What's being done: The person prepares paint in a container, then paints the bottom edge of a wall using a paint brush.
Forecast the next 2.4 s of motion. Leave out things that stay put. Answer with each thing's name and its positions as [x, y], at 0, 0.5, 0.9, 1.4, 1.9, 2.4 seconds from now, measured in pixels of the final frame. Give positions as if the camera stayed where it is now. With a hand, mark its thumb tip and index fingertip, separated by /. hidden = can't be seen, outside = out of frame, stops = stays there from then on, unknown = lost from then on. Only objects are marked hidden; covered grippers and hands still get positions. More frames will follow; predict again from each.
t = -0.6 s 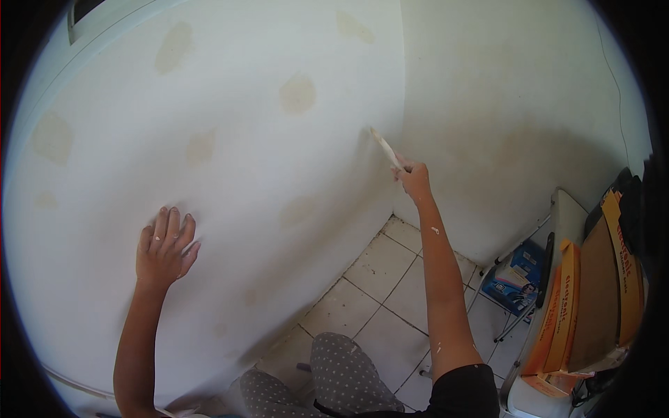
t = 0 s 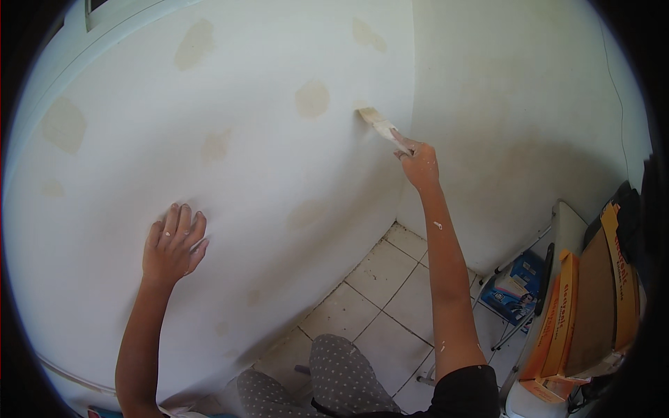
white paint brush: [384, 129] [384, 147] [355, 136] [75, 201] hidden hidden
left hand: [201, 237]/[197, 214] [205, 236]/[202, 212] [219, 235]/[216, 215] [204, 406]/[185, 379] unknown
right hand: [396, 152]/[394, 130] [400, 168]/[396, 147] [359, 174]/[365, 151] [74, 223]/[95, 239] unknown

